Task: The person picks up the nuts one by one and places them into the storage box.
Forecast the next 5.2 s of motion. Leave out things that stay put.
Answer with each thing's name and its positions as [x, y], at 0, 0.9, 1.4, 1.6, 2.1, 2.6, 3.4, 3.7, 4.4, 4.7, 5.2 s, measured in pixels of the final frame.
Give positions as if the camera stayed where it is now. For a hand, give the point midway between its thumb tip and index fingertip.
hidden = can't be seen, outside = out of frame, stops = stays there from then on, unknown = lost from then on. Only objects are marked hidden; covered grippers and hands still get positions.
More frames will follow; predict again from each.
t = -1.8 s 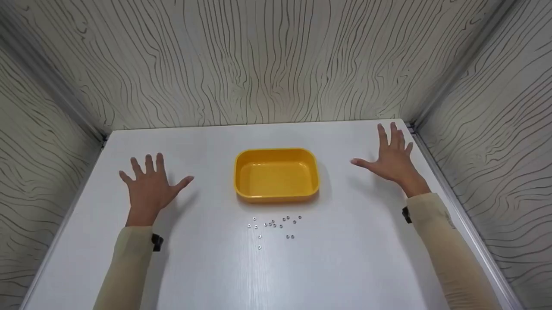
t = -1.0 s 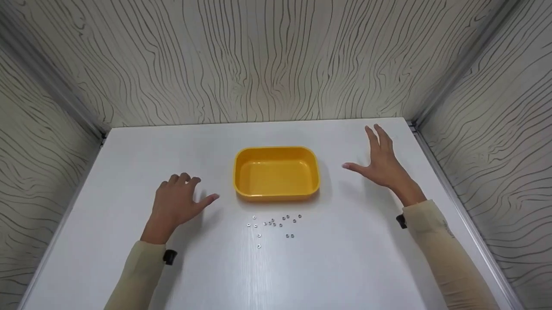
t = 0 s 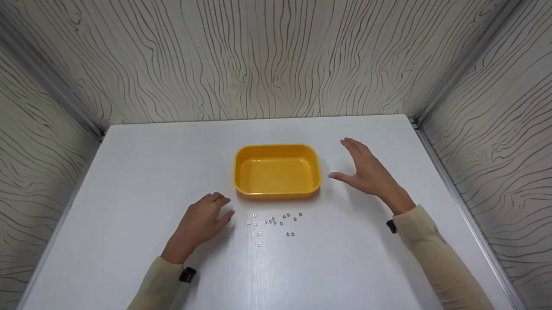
left hand: [238, 215] [253, 228] [256, 228] [257, 229] [256, 230] [255, 232] [253, 233] [252, 233] [253, 231] [255, 232] [257, 237]
right hand: [342, 166] [319, 195] [311, 200] stops

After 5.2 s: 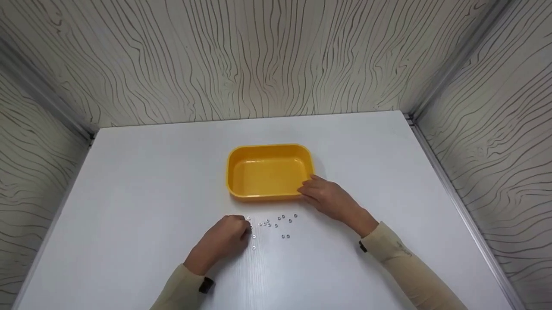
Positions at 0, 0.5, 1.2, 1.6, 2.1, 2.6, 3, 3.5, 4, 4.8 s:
small silver nut: hidden [255, 226] [255, 205] [255, 192] [252, 171] [256, 158] [258, 157] hidden hidden [267, 167]
left hand: [252, 240] [260, 235] [262, 214] [261, 201] [258, 179] [261, 164] [265, 162] [272, 166] stops

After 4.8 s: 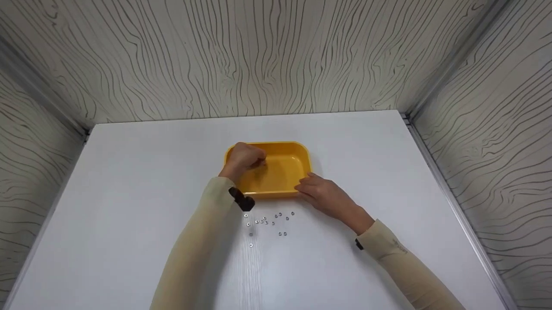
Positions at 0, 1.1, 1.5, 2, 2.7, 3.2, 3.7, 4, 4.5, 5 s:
left hand: [271, 165] [269, 200] [266, 218] [253, 226] stops

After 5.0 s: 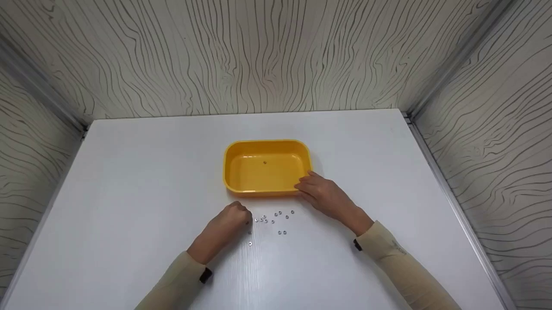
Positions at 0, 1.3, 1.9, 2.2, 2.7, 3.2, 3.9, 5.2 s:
small silver nut: hidden [263, 193] [262, 168] [262, 157] [264, 152] hidden hidden [270, 167]
left hand: [250, 227] [270, 199] [266, 172] [267, 160] [270, 154] [268, 160] [260, 165] [272, 179]

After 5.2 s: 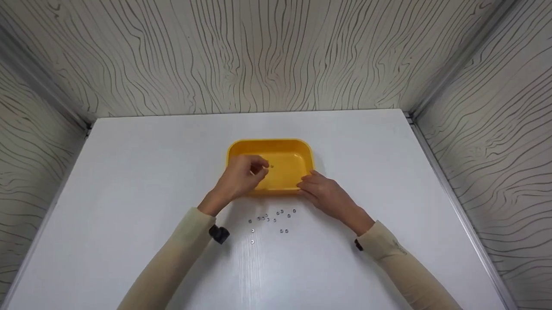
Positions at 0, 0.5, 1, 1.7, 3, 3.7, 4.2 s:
small silver nut: [250, 221] [250, 221] hidden hidden hidden [262, 201] [266, 173]
left hand: [275, 178] [262, 215] [253, 231] [252, 228] [256, 229] [269, 212] [274, 183]

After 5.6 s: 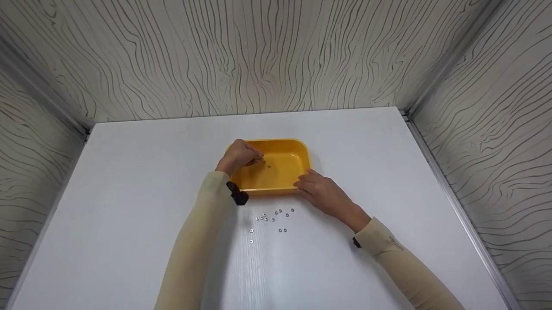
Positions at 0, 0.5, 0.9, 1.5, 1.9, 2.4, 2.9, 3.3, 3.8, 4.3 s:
left hand: [269, 165] [265, 167] [267, 164] [276, 193] [266, 219] [258, 231] [258, 239] stops

